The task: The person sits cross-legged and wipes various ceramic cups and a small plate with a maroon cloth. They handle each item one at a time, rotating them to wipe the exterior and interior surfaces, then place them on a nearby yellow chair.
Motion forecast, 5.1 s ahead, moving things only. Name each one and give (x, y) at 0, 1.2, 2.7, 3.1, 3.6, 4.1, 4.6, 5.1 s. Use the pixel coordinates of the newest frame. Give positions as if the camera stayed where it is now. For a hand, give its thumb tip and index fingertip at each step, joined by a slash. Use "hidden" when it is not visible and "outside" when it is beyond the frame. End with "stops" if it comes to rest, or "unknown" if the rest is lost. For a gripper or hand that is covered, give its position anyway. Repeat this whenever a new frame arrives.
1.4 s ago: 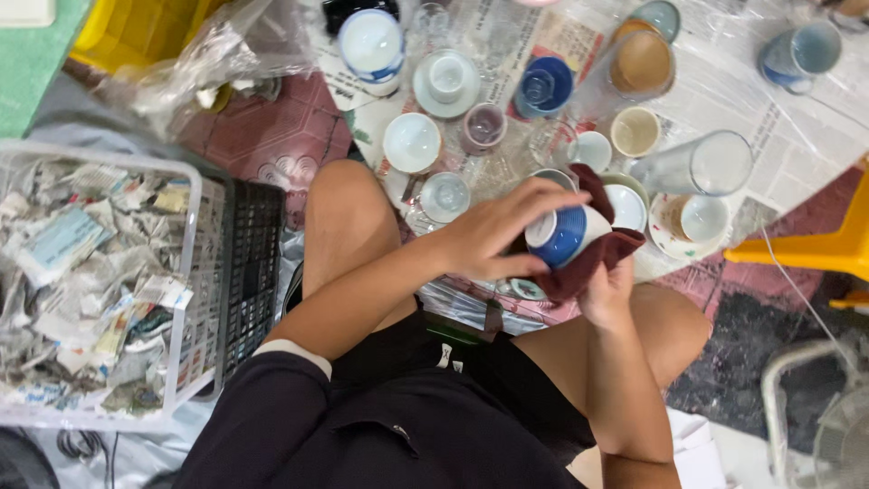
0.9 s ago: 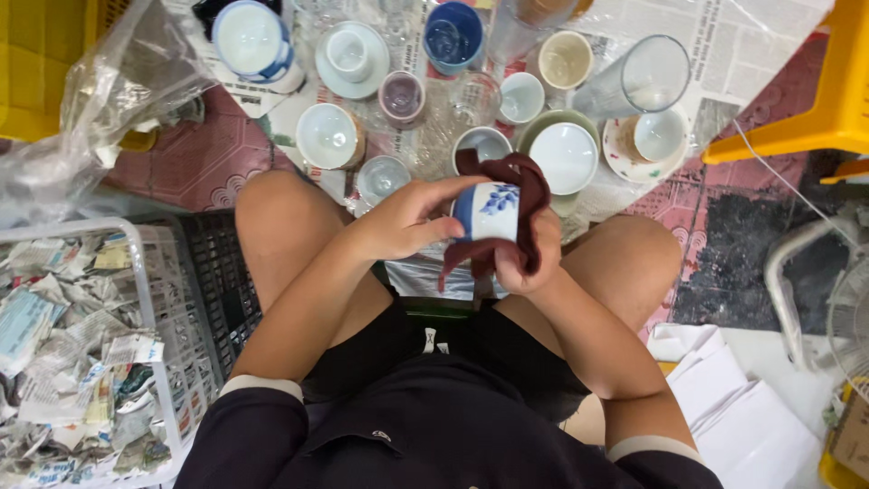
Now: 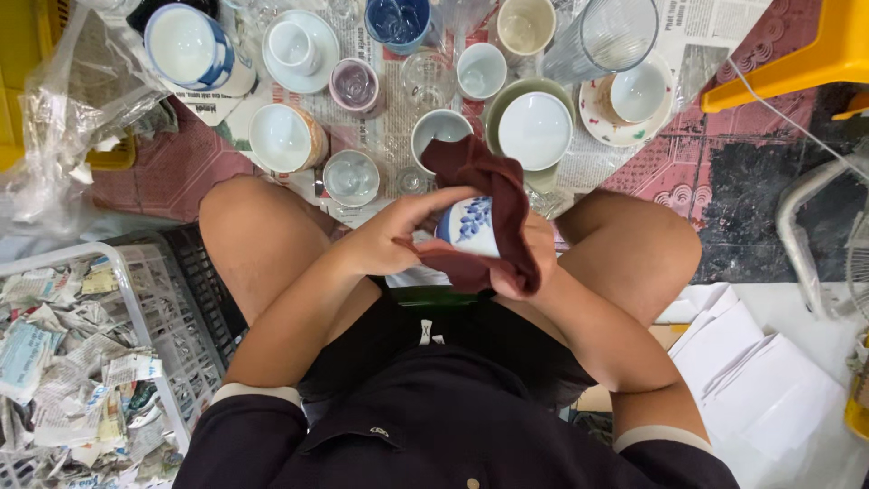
blue and white floral teacup: (471, 225) (458, 194) outside outside outside outside outside outside
maroon cloth: (494, 217) (488, 191) (674, 89) (669, 96) (698, 98) (710, 100) (718, 136) (692, 135)
orange patterned teacup with white inside: (634, 94) (634, 94) (634, 94) (634, 94) (634, 94) (634, 94) (639, 83) (643, 74)
left hand: (459, 259)/(480, 196) (441, 229)/(474, 187) outside outside outside outside (575, 61)/(594, 28) (570, 115)/(604, 60)
right hand: (482, 264)/(465, 234) (479, 215)/(474, 177) (773, 109)/(743, 65) (791, 98)/(760, 67) (786, 122)/(758, 90) (810, 142)/(786, 84) (781, 188)/(795, 138) (754, 183)/(764, 137)

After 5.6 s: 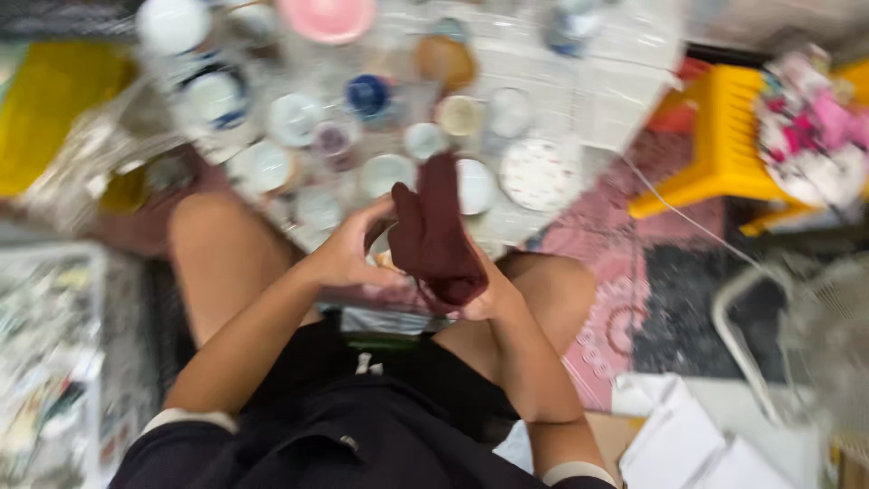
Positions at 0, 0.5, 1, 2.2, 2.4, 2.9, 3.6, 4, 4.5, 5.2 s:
maroon cloth: (437, 234) (321, 284) (298, 312) (366, 275) (376, 241) (356, 258) (359, 250) (358, 254) (347, 271) (349, 268)
orange patterned teacup with white inside: (384, 251) (289, 275) (239, 292) (281, 266) (296, 223) (310, 239) (295, 235) (302, 240) (295, 254) (299, 264)
left hand: (399, 281)/(413, 199) (296, 250)/(336, 237) (245, 318)/(256, 252) (246, 276)/(290, 219) (281, 252)/(310, 185) (299, 235)/(348, 225) (268, 265)/(312, 208) (280, 267)/(317, 211) (281, 293)/(304, 215) (283, 291)/(313, 229)
right hand: (439, 276)/(436, 215) (297, 323)/(284, 291) (282, 326)/(275, 289) (330, 271)/(336, 223) (355, 257)/(348, 228) (330, 289)/(330, 236) (328, 281)/(329, 225) (326, 294)/(323, 235) (316, 308)/(312, 252) (329, 319)/(316, 283)

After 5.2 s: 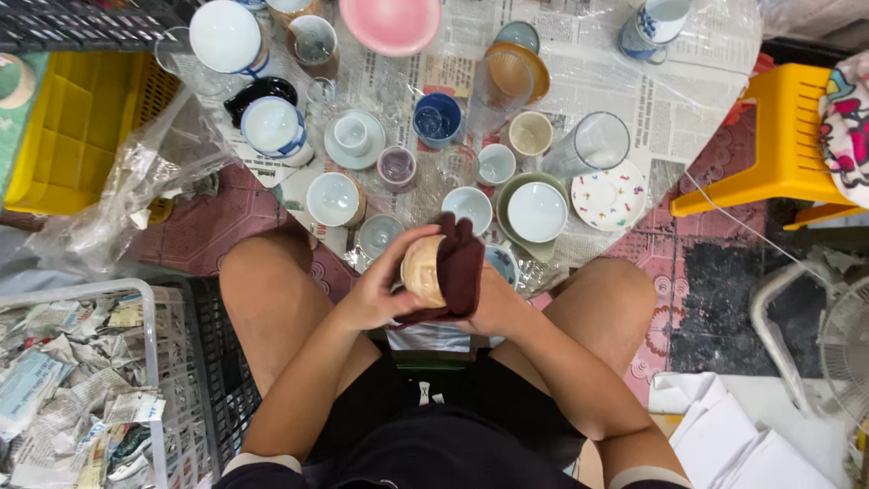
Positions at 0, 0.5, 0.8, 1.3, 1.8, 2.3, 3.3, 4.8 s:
maroon cloth: (459, 269) (460, 274) (464, 276) (463, 281) (462, 274) (478, 272) (476, 275) (468, 291)
orange patterned teacup with white inside: (424, 270) (423, 275) (426, 276) (429, 287) (439, 288) (448, 289) (451, 288) (431, 291)
left hand: (422, 302)/(432, 232) (420, 315)/(430, 232) (416, 311)/(441, 235) (429, 311)/(451, 254) (446, 309)/(458, 264) (456, 305)/(469, 275) (452, 323)/(456, 265) (448, 327)/(411, 256)
right hand: (440, 319)/(428, 284) (438, 321)/(427, 288) (434, 319)/(425, 283) (427, 345)/(415, 284) (442, 323)/(433, 276) (513, 298)/(464, 263) (482, 320)/(439, 268) (453, 274)/(452, 280)

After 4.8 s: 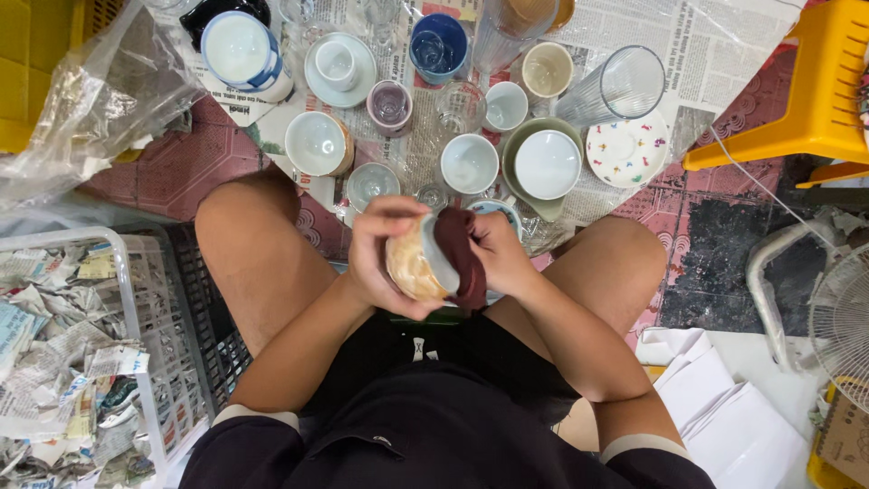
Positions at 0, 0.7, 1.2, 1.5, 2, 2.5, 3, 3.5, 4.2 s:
maroon cloth: (462, 255) (510, 224) (489, 230) (473, 244) (483, 222) (493, 204) (454, 251) (433, 247) (431, 240)
orange patterned teacup with white inside: (422, 258) (444, 228) (458, 248) (443, 245) (460, 248) (468, 226) hidden hidden hidden
left hand: (441, 299)/(400, 223) (454, 263)/(434, 190) (461, 272)/(485, 194) (444, 195)/(495, 191) (441, 220)/(489, 215) (469, 265)/(466, 184) (489, 247)/(504, 211) (485, 265)/(489, 204) (457, 240)/(472, 193)
right hand: (446, 237)/(444, 243) (481, 230)/(468, 190) (456, 290)/(458, 209) (443, 309)/(444, 218) (469, 271)/(471, 206) (505, 268)/(496, 177) (462, 290)/(450, 245) (470, 277)/(462, 222) (434, 284)/(433, 209)

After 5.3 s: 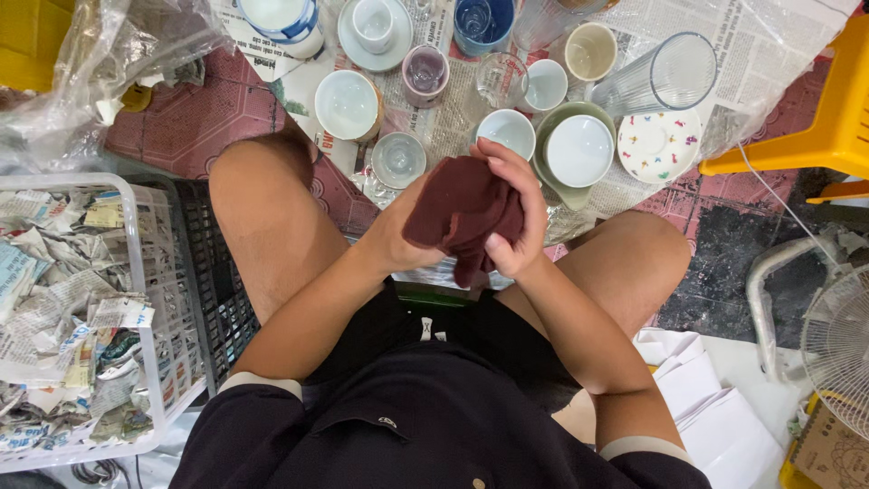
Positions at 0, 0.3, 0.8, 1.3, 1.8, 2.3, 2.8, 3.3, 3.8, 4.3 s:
maroon cloth: (464, 215) (463, 209) (439, 231) (445, 224) (460, 233) (459, 228) (558, 177) (391, 249) (429, 243) (448, 207)
orange patterned teacup with white inside: hidden hidden hidden hidden hidden hidden (425, 208) (433, 199) (439, 205) (440, 250)
left hand: (472, 243)/(479, 172) (474, 247)/(478, 178) (457, 209)/(478, 184) (474, 251)/(479, 198) (454, 251)/(452, 205) (465, 262)/(453, 208) (404, 250)/(422, 155) (443, 218)/(454, 178) (450, 224)/(459, 184) (425, 219)/(461, 217)
right hand: (490, 236)/(494, 164) (481, 238)/(493, 164) (434, 285)/(439, 209) (471, 261)/(465, 193) (483, 265)/(475, 172) (509, 194)/(470, 189) (582, 223)/(591, 168) (441, 283)/(439, 264) (461, 252)/(468, 232) (449, 235)/(474, 206)

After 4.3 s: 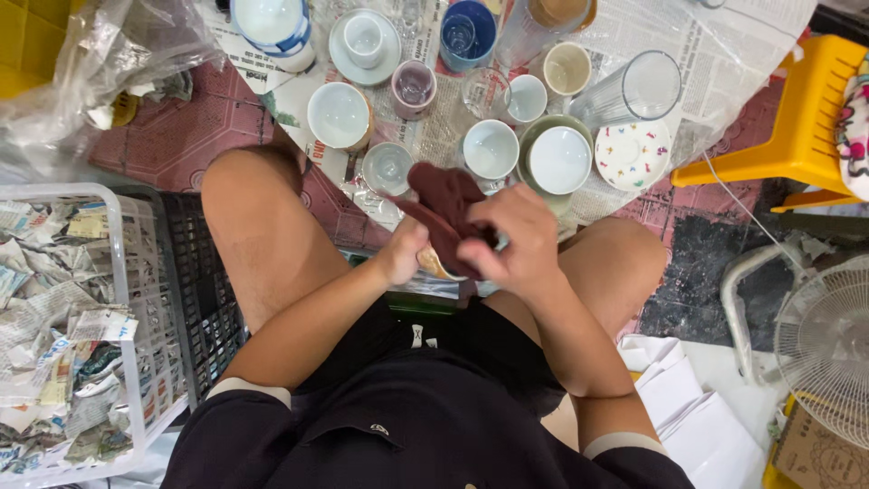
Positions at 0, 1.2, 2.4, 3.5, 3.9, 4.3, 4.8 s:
maroon cloth: (448, 215) (413, 230) (402, 251) (428, 227) (444, 227) (451, 224) (425, 219)
orange patterned teacup with white inside: (437, 258) hidden (416, 208) (423, 207) (426, 207) (426, 195) hidden
left hand: (423, 228)/(457, 226) (465, 229)/(451, 191) (433, 262)/(441, 237) (420, 196)/(449, 189) (440, 233)/(451, 185) (448, 213)/(450, 164) (453, 210)/(470, 180)
right hand: (448, 242)/(474, 214) (438, 271)/(441, 242) (439, 285)/(453, 270) (461, 251)/(463, 232) (468, 256)/(459, 218) (485, 229)/(470, 204) (459, 249)/(452, 224)

